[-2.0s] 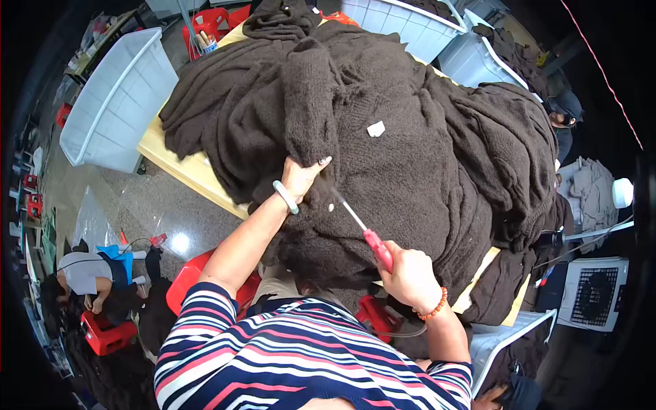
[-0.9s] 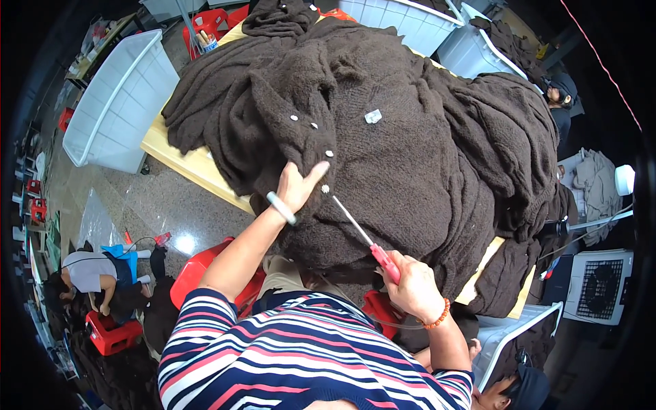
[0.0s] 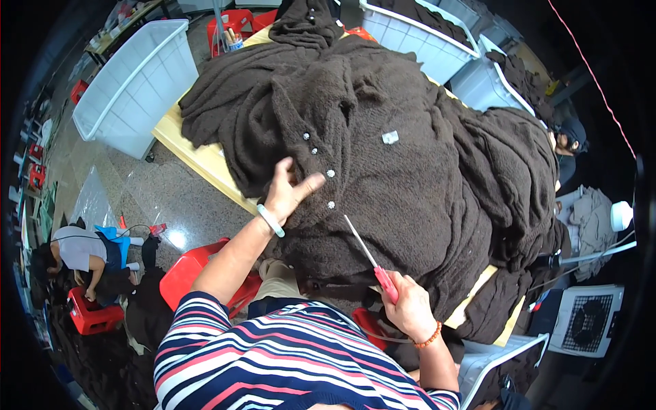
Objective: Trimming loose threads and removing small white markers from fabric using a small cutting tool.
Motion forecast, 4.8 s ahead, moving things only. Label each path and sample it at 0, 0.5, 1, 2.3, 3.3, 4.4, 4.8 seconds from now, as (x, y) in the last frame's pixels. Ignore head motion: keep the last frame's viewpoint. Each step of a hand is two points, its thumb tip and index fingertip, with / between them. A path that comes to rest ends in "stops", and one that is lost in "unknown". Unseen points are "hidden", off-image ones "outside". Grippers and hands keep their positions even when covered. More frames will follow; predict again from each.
red-handled tool with thin metal tip and hose: (383, 279) (386, 263) (379, 227) (390, 252) (355, 172) (435, 288) (438, 299)
dark brown buttoned cardigan: (308, 143) (305, 139) (302, 145) (299, 143) (151, 47) (264, 78) (264, 78)
dark brown buttoned cardigan: (400, 200) (400, 200) (400, 200) (400, 200) (400, 200) (394, 179) (359, 145)
left hand: (318, 179)/(292, 159) (341, 183)/(340, 170) (311, 135)/(290, 124) (270, 161)/(272, 144) unknown
right hand: (383, 290)/(384, 276) (384, 277)/(389, 264) (377, 242)/(380, 230) (392, 265)/(391, 257) (347, 181)/(352, 176) (425, 293)/(427, 285) (428, 301)/(430, 293)

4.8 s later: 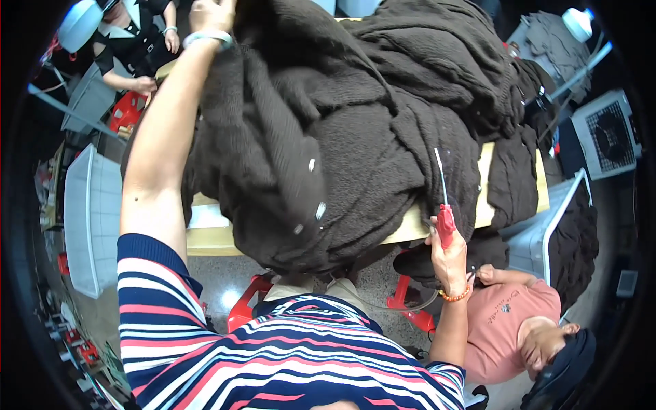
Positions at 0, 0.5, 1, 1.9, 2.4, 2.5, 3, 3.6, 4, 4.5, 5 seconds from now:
red-handled tool with thin metal tip and hose: (445, 220) (402, 205) (359, 237) (389, 262) (411, 246) (407, 252) (407, 243) (411, 226) (394, 259) (397, 253) (385, 261)
dark brown buttoned cardigan: (277, 133) (266, 128) (279, 130) (296, 138) (304, 137) (307, 133) (299, 116) (296, 135) (287, 145) (283, 150) (294, 146)
left hand: outside (326, 179)/(323, 145) (302, 170)/(300, 164) (332, 172)/(329, 159) (352, 172)/(352, 148) (340, 161)/(340, 156) (342, 135)/(333, 117) (334, 171)/(328, 156) (326, 195)/(324, 192) (316, 197)/(308, 184) (310, 207)/(312, 200)
right hand: (435, 229)/(434, 219) (395, 218)/(397, 206) (367, 251)/(372, 243) (397, 271)/(399, 261) (409, 258)/(412, 246) (404, 264)/(408, 252) (407, 255)/(407, 240) (411, 238)/(414, 231) (398, 269)/(403, 263) (397, 265)/(402, 256) (386, 279)/(391, 269)

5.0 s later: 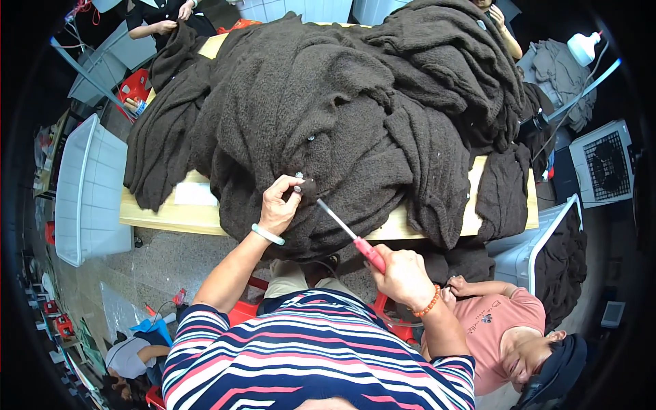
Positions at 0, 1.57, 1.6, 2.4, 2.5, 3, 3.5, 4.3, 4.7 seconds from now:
red-handled tool with thin metal tip and hose: (367, 251) (405, 192) (402, 191) (363, 147) (361, 136) (397, 83) (375, 78) (403, 202) (298, 183)
dark brown buttoned cardigan: (292, 128) (292, 92) (291, 93) (274, 134) (281, 128) (263, 44) (287, 149) (286, 149) (281, 138)
left hand: (299, 191)/(302, 184) (252, 81)/(251, 66) (251, 87)/(253, 71) (305, 94)/(316, 77) (326, 63)/(328, 46) unknown
right hand: (367, 269)/(373, 260) (392, 198)/(393, 195) (389, 198)/(391, 193) (337, 161)/(352, 153) (331, 153)/(348, 143) (369, 101)/(390, 79) (368, 100)/(372, 94) (396, 210)/(406, 205) (309, 199)/(321, 189)

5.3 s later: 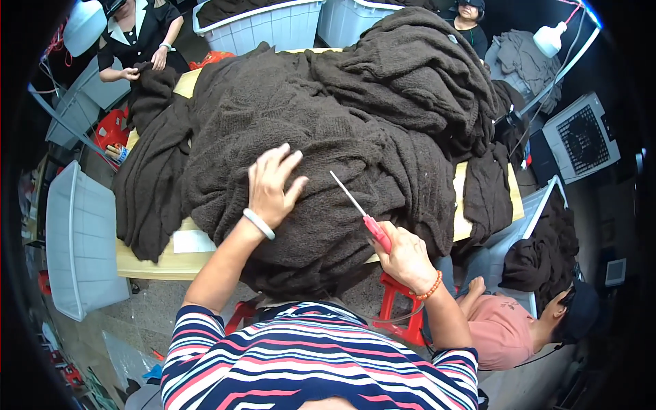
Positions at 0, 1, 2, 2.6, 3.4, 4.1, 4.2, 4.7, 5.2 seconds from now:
red-handled tool with thin metal tip and hose: (375, 231) (351, 271) (333, 216) (434, 157) (490, 122) (382, 255) (377, 266) (394, 253) (415, 200)
dark brown buttoned cardigan: (297, 179) (266, 184) (133, 172) (441, 31) (415, 74) stops
dark brown buttoned cardigan: hidden hidden (328, 149) (328, 149) (328, 149) (328, 149) (328, 149) (283, 191) (274, 190)
left hand: (307, 183)/(301, 153) (181, 217)/(177, 194) (133, 193)/(147, 150) (488, 5)/outside (332, 164)/(327, 143) (299, 260)/(288, 226) (300, 255)/(297, 225) (248, 196)/(243, 186) (275, 241)/(256, 206)
right hand: (373, 243)/(376, 228) (355, 282)/(355, 267) (347, 231)/(315, 202) (483, 58)/(482, 57) (481, 129)/(480, 126) (384, 268)/(380, 246) (381, 277)/(376, 255) (389, 260)/(387, 241) (404, 211)/(405, 193)

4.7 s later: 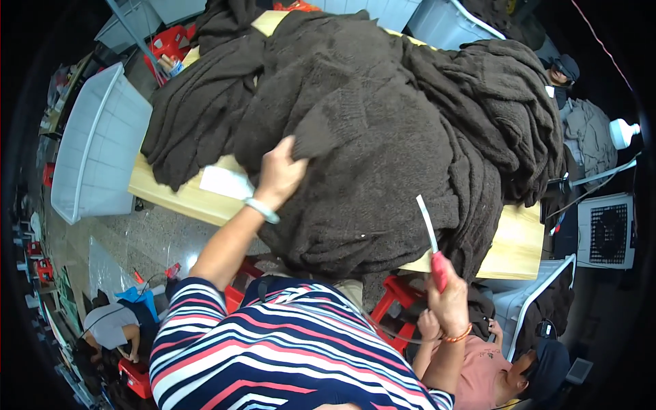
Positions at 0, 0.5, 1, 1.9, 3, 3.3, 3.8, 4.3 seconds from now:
red-handled tool with thin metal tip and hose: (439, 269) (474, 225) (450, 245) (413, 312) (389, 313) (366, 316) (369, 308) (384, 305)
dark brown buttoned cardigan: (348, 164) (343, 160) (361, 166) (378, 181) (364, 185) (368, 186) (363, 181) (364, 168)
left hand: (315, 156)/(313, 143) (328, 214)/(324, 170) (303, 195)/(308, 190) (371, 253)/(385, 237) (319, 239)/(327, 233) (329, 224)/(332, 223) (325, 227)/(329, 220) (354, 187)/(336, 162)
right hand: (432, 274)/(437, 255) (461, 232)/(467, 215) (443, 255)/(450, 234) (408, 320)/(417, 304) (384, 322)/(390, 309) (362, 333)/(366, 320) (367, 324)/(372, 310) (381, 315)/(386, 302)

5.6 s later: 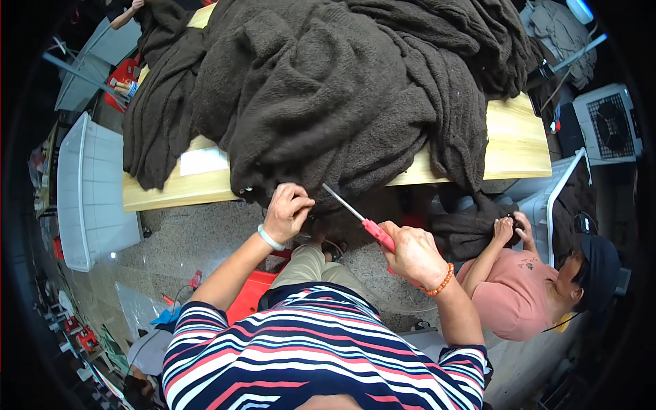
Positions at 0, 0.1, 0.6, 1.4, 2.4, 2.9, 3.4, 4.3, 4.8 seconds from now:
red-handled tool with thin metal tip and hose: (376, 233) (381, 234) (374, 232) (360, 235) (348, 239) (332, 235) (324, 236) (445, 153) (399, 184)
dark brown buttoned cardigan: (313, 108) (312, 111) (302, 122) (296, 119) (307, 115) (298, 120) (294, 118) (324, 147) (315, 138)
left hand: (306, 208)/(309, 202) (297, 209)/(298, 206) (264, 164)/(254, 159) (258, 195)/(252, 189) (236, 178)/(243, 180) (240, 191)/(245, 186) (273, 205)/(270, 207) (416, 232)/(430, 219) (322, 212)/(337, 196)
right hand: (384, 244)/(382, 232) (388, 245)/(386, 232) (380, 243)/(372, 225) (372, 245)/(361, 227) (360, 252)/(350, 232) (342, 250)/(338, 235) (334, 247)/(332, 234) (420, 174)/(427, 148) (388, 199)/(398, 181)

